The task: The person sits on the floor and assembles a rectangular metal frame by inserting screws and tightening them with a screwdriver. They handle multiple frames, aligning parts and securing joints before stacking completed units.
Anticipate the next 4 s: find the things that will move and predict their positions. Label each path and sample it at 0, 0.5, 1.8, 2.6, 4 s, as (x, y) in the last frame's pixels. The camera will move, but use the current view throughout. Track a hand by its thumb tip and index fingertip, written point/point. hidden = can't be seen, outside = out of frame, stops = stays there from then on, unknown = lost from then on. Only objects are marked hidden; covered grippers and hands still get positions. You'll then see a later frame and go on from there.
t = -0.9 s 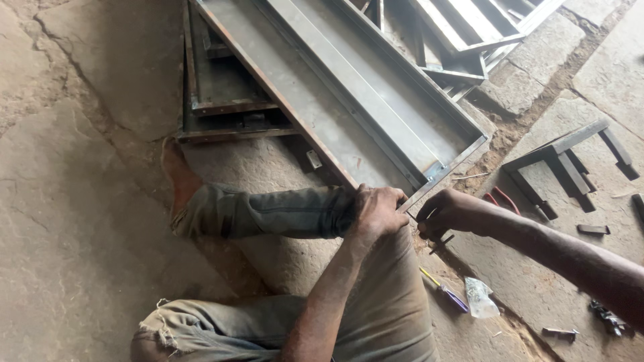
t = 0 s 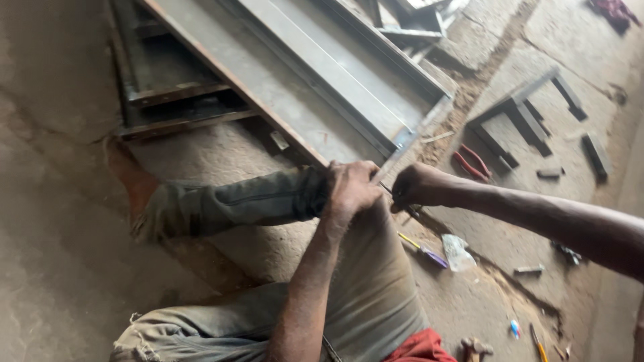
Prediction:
T-handle tap wrench: (404, 206) (405, 209) (409, 205) (394, 203) (429, 282)
small clear plastic bag of screws: (457, 252) (457, 252) (457, 252) (457, 252) (450, 226)
rectangular metal frame panel: (307, 70) (308, 72) (306, 77) (329, 130) (355, 137)
right hand: (394, 207)/(397, 202) (388, 207)/(387, 202) (397, 207)/(391, 187) (391, 209)/(390, 205) (452, 237)/(451, 230)

